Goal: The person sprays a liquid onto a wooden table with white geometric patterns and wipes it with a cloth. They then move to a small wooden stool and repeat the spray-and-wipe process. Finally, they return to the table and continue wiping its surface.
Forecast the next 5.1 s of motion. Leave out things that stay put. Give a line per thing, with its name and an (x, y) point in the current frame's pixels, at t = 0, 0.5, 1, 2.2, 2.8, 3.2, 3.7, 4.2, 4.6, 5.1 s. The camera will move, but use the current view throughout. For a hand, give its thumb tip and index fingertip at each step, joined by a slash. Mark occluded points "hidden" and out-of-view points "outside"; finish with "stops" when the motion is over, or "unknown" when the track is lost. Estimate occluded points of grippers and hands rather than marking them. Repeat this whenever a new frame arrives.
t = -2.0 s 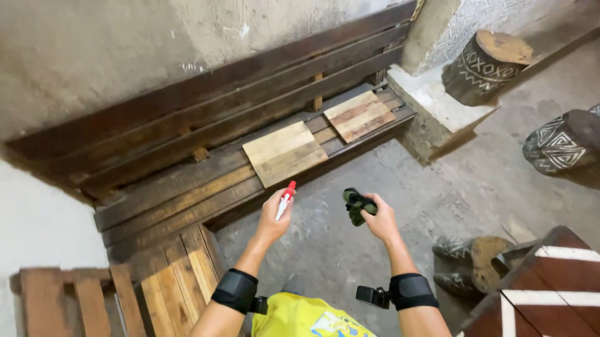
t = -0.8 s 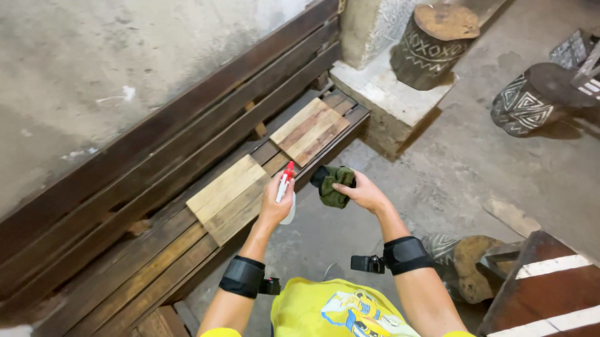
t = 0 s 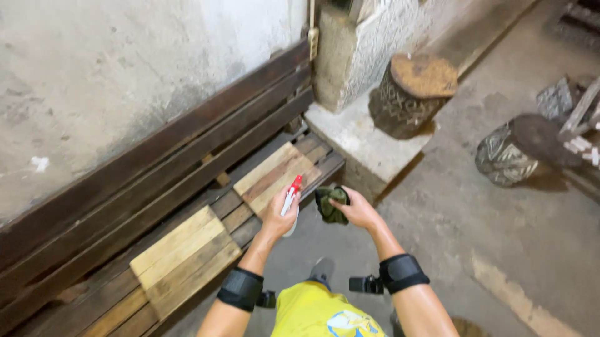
white spray bottle with red nozzle: (291, 203) (327, 146) (385, 133) (440, 70) (450, 58) (450, 66) (442, 76) (440, 76) (450, 80) (450, 59)
green and black cloth: (331, 204) (368, 146) (428, 126) (462, 74) (460, 62) (458, 63) (454, 61) (446, 54) (441, 54) (431, 56)
left hand: (298, 195)/(298, 187) (334, 141)/(332, 133) (390, 124)/(386, 120) (446, 66)/(441, 61) (453, 54)/(449, 52) (454, 62)/(449, 62) (446, 66)/(438, 71) (443, 65)/(435, 75) (449, 65)/(441, 74) (451, 46)/(443, 55)
right hand: (330, 202)/(330, 195) (366, 146)/(368, 138) (431, 128)/(425, 116) (461, 71)/(458, 69) (458, 56)/(452, 55) (457, 56)/(451, 54) (453, 55)/(449, 53) (445, 48)/(440, 47) (440, 49)/(433, 48) (430, 51)/(424, 47)

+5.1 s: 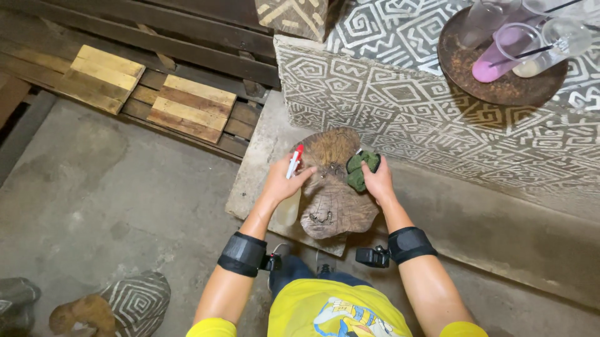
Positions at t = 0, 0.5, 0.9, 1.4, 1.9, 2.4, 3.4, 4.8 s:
white spray bottle with red nozzle: (292, 178) (295, 158) (299, 163) (301, 161) (300, 162) (282, 162) (261, 176) (273, 178)
green and black cloth: (361, 169) (350, 152) (355, 148) (356, 142) (357, 138) (347, 133) (296, 159) (356, 141)
left hand: (314, 170)/(300, 167) (307, 146)/(300, 141) (306, 151)/(301, 147) (309, 150)/(303, 145) (308, 151)/(303, 147) (287, 150)/(283, 143) (262, 162)/(258, 155) (278, 165)/(274, 157)
right hand: (363, 162)/(374, 154) (339, 170)/(357, 147) (346, 159)/(358, 144) (346, 153)/(370, 135) (343, 148)/(356, 129) (326, 147)/(337, 122) (292, 187)/(282, 169) (345, 155)/(354, 137)

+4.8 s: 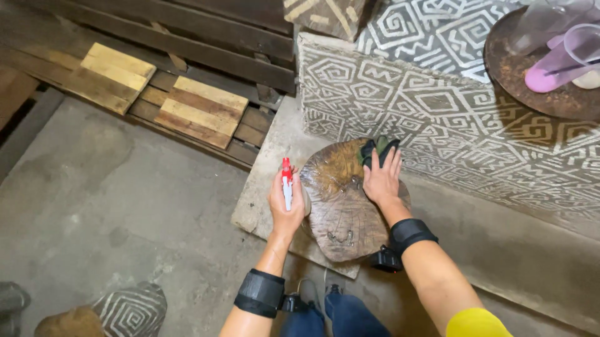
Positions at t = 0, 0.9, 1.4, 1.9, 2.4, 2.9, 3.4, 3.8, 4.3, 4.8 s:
white spray bottle with red nozzle: (290, 191) (261, 217) (284, 218) (322, 216) (322, 220) (289, 237) (286, 245) (300, 254) (332, 255) (346, 256)
green and black cloth: (378, 153) (303, 184) (318, 191) (357, 167) (385, 178) (356, 181) (316, 213) (324, 224) (361, 198) (394, 192)
left hand: (296, 177)/(291, 167) (268, 204)/(267, 195) (289, 203)/(288, 193) (327, 201)/(323, 191) (328, 205)/(324, 197) (295, 222)/(292, 213) (292, 231)/(291, 221) (306, 240)/(303, 231) (338, 241)/(333, 231) (351, 240)/(343, 228)
right hand: (365, 167)/(376, 148) (296, 210)/(291, 190) (316, 217)/(311, 197) (354, 189)/(353, 169) (376, 196)/(383, 175) (337, 199)/(344, 175) (310, 241)/(304, 218) (321, 253)/(312, 231) (357, 220)/(353, 198) (380, 210)/(389, 187)

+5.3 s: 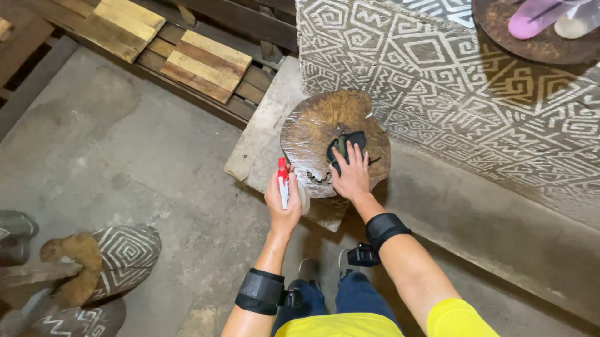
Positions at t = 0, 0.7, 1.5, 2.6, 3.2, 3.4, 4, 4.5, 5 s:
white spray bottle with red nozzle: (287, 189) (275, 191) (301, 196) (257, 197) (249, 211) (249, 218) (294, 243) (369, 292) (355, 316)
green and black cloth: (346, 150) (320, 167) (373, 154) (309, 173) (285, 202) (305, 201) (363, 213) (398, 230) (389, 235)
left hand: (292, 175)/(289, 168) (281, 177)/(279, 169) (310, 182)/(307, 174) (263, 184)/(262, 176) (252, 197)/(252, 190) (253, 204)/(251, 194) (297, 225)/(294, 215) (370, 270)/(363, 259) (355, 297)/(349, 287)
right hand: (331, 168)/(335, 148) (315, 191)/(310, 173) (359, 172)/(367, 153) (291, 196)/(293, 172) (286, 215)/(284, 186) (303, 216)/(312, 190) (369, 205)/(363, 190) (399, 232)/(401, 218) (392, 234)/(386, 222)

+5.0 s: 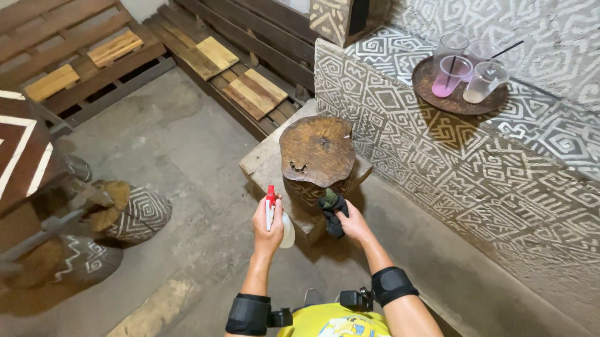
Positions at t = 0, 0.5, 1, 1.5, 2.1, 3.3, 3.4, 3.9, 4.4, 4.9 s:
white spray bottle with red nozzle: (276, 216) (275, 231) (320, 276) outside outside outside outside outside outside outside
green and black cloth: (332, 212) (338, 214) (383, 234) (396, 274) outside outside outside outside outside outside
left hand: (278, 202)/(278, 197) (280, 216)/(279, 210) (322, 259)/(318, 250) (359, 323)/(352, 314) outside outside outside outside outside outside
right hand: (333, 210)/(333, 202) (340, 210)/(338, 203) (385, 231)/(382, 222) (400, 272)/(393, 258) outside outside outside outside outside outside

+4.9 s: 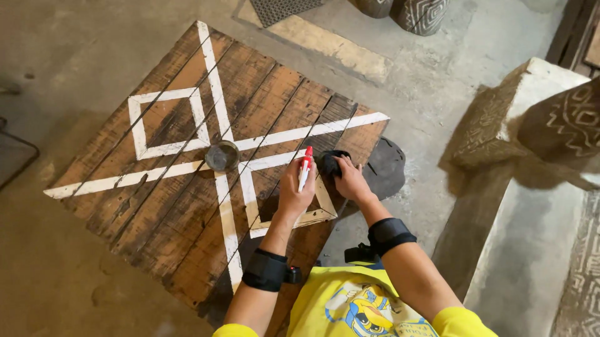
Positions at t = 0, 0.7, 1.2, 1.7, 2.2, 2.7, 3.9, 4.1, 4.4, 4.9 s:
white spray bottle with red nozzle: (304, 176) (313, 164) (303, 171) (294, 185) (288, 219) (274, 272) (266, 258) (272, 248) (292, 228) (323, 213)
green and black cloth: (331, 164) (338, 164) (337, 164) (338, 163) (323, 189) (313, 213) (314, 214) (314, 211) (322, 203) (336, 197)
left hand: (313, 164)/(309, 161) (323, 153)/(318, 152) (315, 154)/(314, 155) (309, 171)/(304, 173) (306, 201)/(300, 202) (288, 252)/(285, 250) (283, 240)/(278, 240) (288, 229)/(283, 230) (306, 209)/(300, 212) (332, 192)/(327, 195)
right hand: (337, 176)/(335, 156) (343, 174)/(342, 158) (344, 176)/(343, 157) (342, 173)/(343, 156) (333, 207)/(324, 186) (322, 232)/(315, 208) (324, 227)/(316, 208) (327, 223)/(319, 208) (330, 207)/(323, 193) (344, 200)/(335, 189)

